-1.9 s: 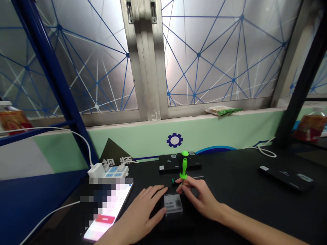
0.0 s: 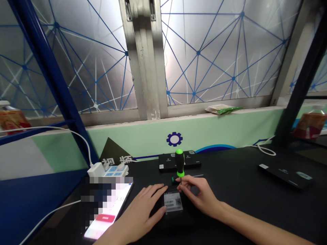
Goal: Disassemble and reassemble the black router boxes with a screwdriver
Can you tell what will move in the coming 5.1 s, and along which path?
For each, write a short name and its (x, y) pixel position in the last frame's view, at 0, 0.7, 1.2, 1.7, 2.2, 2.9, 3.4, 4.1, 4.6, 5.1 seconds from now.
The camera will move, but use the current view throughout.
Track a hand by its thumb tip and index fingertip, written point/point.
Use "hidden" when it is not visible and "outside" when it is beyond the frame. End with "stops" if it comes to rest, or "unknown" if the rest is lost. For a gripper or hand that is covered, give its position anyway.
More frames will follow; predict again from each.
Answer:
green and black screwdriver: (180, 171) (180, 170) (190, 164) (195, 162) (198, 174) (196, 183) (197, 181) (194, 187) (194, 187) hidden
black router box with white label: (175, 205) (175, 204) (175, 205) (175, 204) (175, 204) (175, 205) (175, 204) (176, 204) (173, 207) (175, 216)
left hand: (165, 208)/(170, 188) (165, 209)/(170, 188) (165, 208)/(170, 188) (165, 208)/(170, 188) (165, 208)/(170, 187) (165, 209)/(170, 188) (165, 208)/(170, 187) (165, 208)/(170, 188) (163, 203)/(162, 197) (155, 194)/(163, 189)
right hand: (181, 186)/(179, 187) (181, 185)/(178, 183) (188, 178)/(185, 175) (194, 167)/(195, 171) (191, 164)/(193, 175) (187, 179)/(186, 174) (187, 171)/(185, 165) (187, 170)/(186, 168) (189, 172)/(185, 173) (185, 236)/(169, 192)

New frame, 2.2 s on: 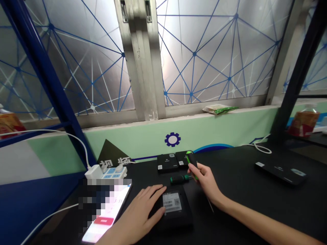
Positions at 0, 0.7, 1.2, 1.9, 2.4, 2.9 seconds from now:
green and black screwdriver: (196, 174) (194, 183) (196, 181) (192, 187) (192, 187) hidden
black router box with white label: (174, 205) (174, 205) (174, 205) (174, 205) (172, 208) (173, 217)
left hand: (164, 209)/(168, 188) (164, 210)/(168, 189) (164, 209)/(169, 188) (163, 209)/(169, 189) (162, 204)/(161, 198) (153, 195)/(162, 190)
right hand: (189, 165)/(191, 175) (186, 179)/(184, 174) (186, 171)/(184, 165) (185, 171)/(184, 169) (187, 172)/(183, 173) (184, 236)/(168, 193)

